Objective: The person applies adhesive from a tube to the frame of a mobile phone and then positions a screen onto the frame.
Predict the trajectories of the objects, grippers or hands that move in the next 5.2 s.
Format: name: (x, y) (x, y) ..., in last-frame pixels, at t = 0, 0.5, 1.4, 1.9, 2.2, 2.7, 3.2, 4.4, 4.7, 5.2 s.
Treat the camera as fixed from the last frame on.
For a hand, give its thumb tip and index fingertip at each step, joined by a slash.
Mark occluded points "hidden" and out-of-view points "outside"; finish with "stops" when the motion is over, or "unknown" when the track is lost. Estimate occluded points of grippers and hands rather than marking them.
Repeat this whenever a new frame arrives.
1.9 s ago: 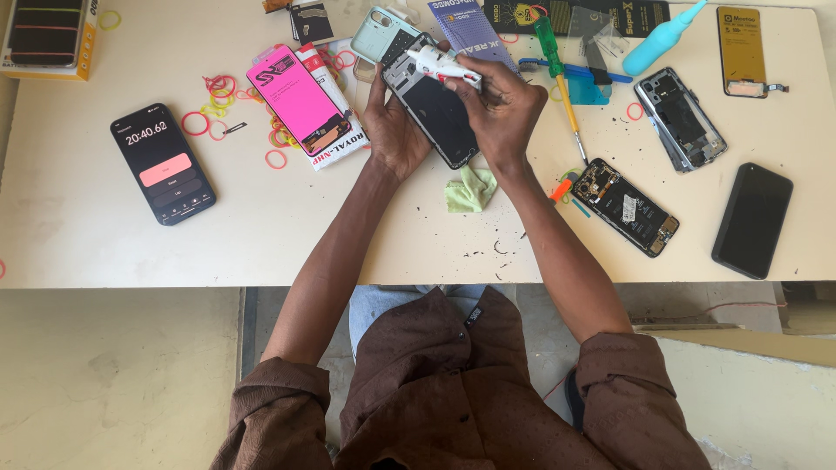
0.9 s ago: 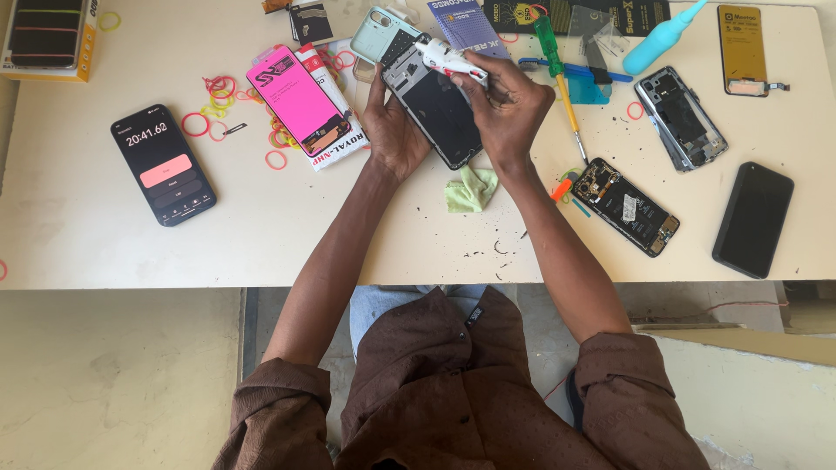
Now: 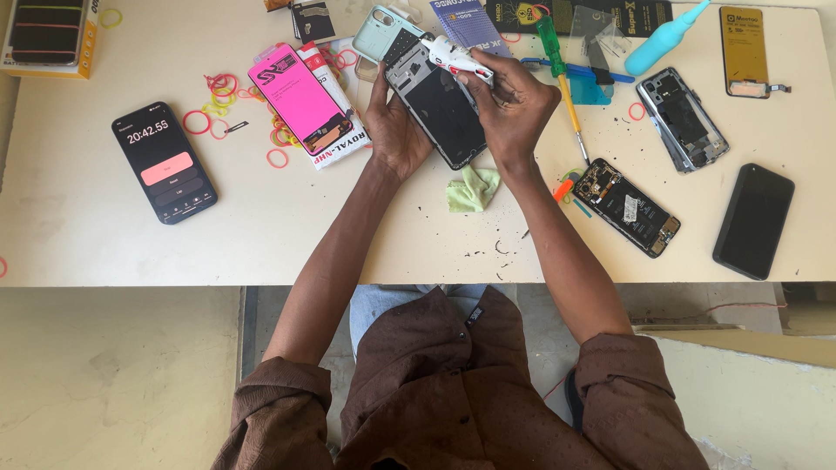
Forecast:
black phone frame: (439, 106) (440, 103) (438, 101) (438, 101) (438, 101) (428, 92) (452, 84) (436, 73) stops
white and red glue tube: (458, 59) (465, 55) (465, 57) (466, 59) (467, 60) (513, 30) (534, 29) (437, 80) stops
left hand: (379, 68)/(433, 64) (377, 67)/(436, 61) (377, 67)/(435, 62) (378, 67)/(435, 61) (378, 67)/(435, 62) (353, 62)/(423, 33) (383, 72)/(429, 35) (364, 61)/(419, 32) (368, 67)/(421, 35) (370, 67)/(424, 36)
right hand: (466, 75)/(475, 51) (472, 70)/(483, 45) (473, 72)/(483, 48) (474, 73)/(482, 49) (473, 73)/(482, 51) (518, 47)/(526, 31) (547, 42)/(532, 21) (439, 91)/(451, 63) stops

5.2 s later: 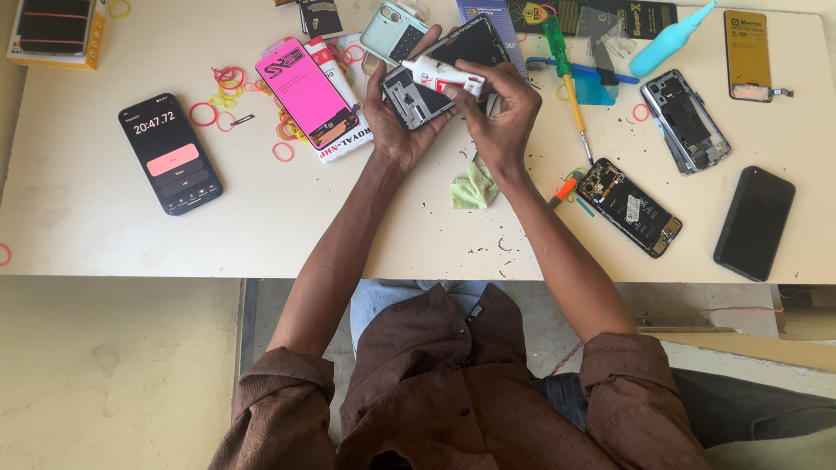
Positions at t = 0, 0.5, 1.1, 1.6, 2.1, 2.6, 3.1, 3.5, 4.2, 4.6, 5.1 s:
white and red glue tube: (445, 77) (425, 91) (422, 91) (430, 87) (425, 89) (430, 89) (440, 84) (439, 83) (448, 78) (451, 77) (458, 71)
right hand: (445, 89)/(459, 61) (429, 105)/(440, 76) (426, 105)/(437, 77) (430, 100)/(442, 74) (431, 100)/(443, 74) (434, 101)/(445, 76) (441, 95)/(453, 69) (443, 95)/(455, 69) (450, 89)/(463, 65) (452, 87)/(466, 63) (457, 84)/(473, 59)

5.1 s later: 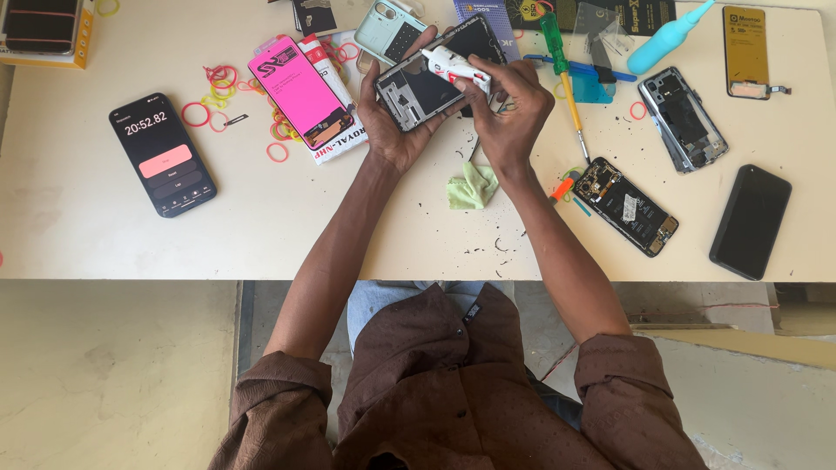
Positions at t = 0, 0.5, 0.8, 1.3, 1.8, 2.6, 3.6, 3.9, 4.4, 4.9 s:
white and red glue tube: (457, 69) (455, 70) (458, 65) (462, 64) (469, 63) (477, 57) (488, 55) (490, 53) (499, 49) (500, 49)
right hand: (456, 81)/(472, 57) (458, 82)/(472, 57) (460, 80)/(476, 56) (463, 78)/(481, 54) (468, 76)/(486, 52) (477, 71)/(495, 48) (486, 67)/(505, 44) (489, 67)/(506, 43) (494, 65)/(513, 40) (498, 62)/(518, 39)

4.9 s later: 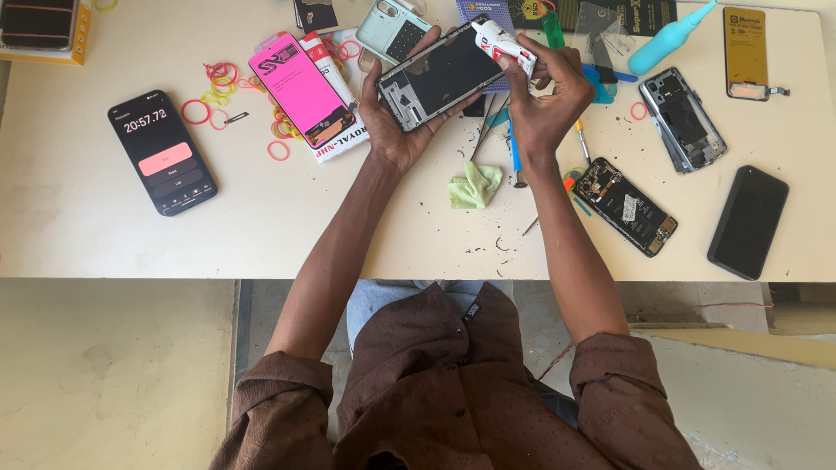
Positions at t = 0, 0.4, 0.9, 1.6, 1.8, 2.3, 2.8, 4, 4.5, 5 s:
white and red glue tube: (504, 46) (506, 44) (513, 42) (517, 38) (517, 37) (518, 40) (544, 26) (445, 60) stops
left hand: (371, 57)/(434, 29) (371, 58)/(434, 29) (373, 57)/(434, 28) (375, 54)/(436, 25) (373, 55)/(436, 26) (373, 54)/(436, 24) (369, 55)/(426, 26) (388, 55)/(439, 41) (392, 55)/(441, 45) (393, 57)/(442, 47)
right hand: (502, 59)/(522, 36) (504, 57)/(524, 34) (510, 53)/(529, 32) (513, 51)/(534, 29) (513, 51)/(534, 29) (516, 52)/(536, 31) (548, 39)/(555, 36) (446, 74)/(463, 54) stops

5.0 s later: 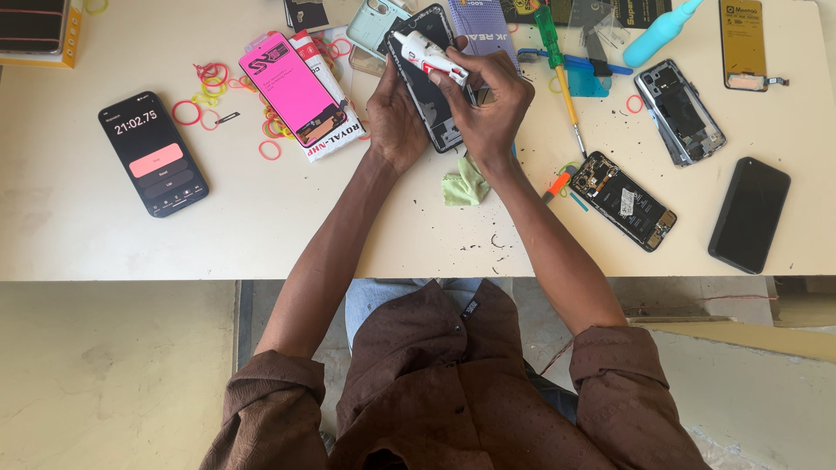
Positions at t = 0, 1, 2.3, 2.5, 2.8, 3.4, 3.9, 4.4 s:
white and red glue tube: (431, 57) (435, 58) (474, 35) (525, 28) (508, 32) (490, 76) (484, 109) (481, 106)
left hand: (385, 60)/(434, 49) (385, 60)/(432, 50) (383, 55)/(435, 48) (380, 56)/(436, 36) (375, 53)/(436, 39) (381, 53)/(453, 50) (386, 55)/(447, 54) (373, 56)/(438, 46)
right hand: (432, 74)/(449, 51) (438, 73)/(453, 53) (497, 57)/(498, 35) (542, 30)/(538, 11) (496, 45)/(507, 34) (479, 74)/(486, 54) (494, 60)/(483, 56) (494, 58)/(479, 54)

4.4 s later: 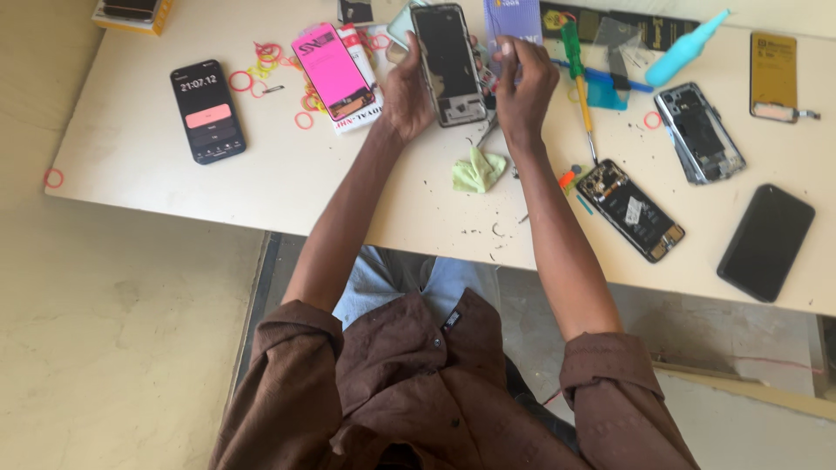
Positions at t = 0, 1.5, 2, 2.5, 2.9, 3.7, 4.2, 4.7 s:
black phone frame: (448, 65) (452, 66) (458, 68) (451, 64) (436, 52) (438, 63) (449, 70) (445, 72)
left hand: (406, 36)/(463, 36) (411, 27)/(469, 28) (419, 30)/(478, 39) (411, 29)/(469, 33) (397, 36)/(446, 22) (394, 43)/(449, 47) (429, 47)/(430, 48) (425, 50)/(412, 39)
right hand: (509, 46)/(497, 44) (513, 44)/(504, 41) (510, 45)/(499, 46) (511, 48)/(502, 48) (542, 44)/(530, 34) (542, 39)/(533, 19) (327, 78)/(344, 58) (333, 93)/(352, 60)

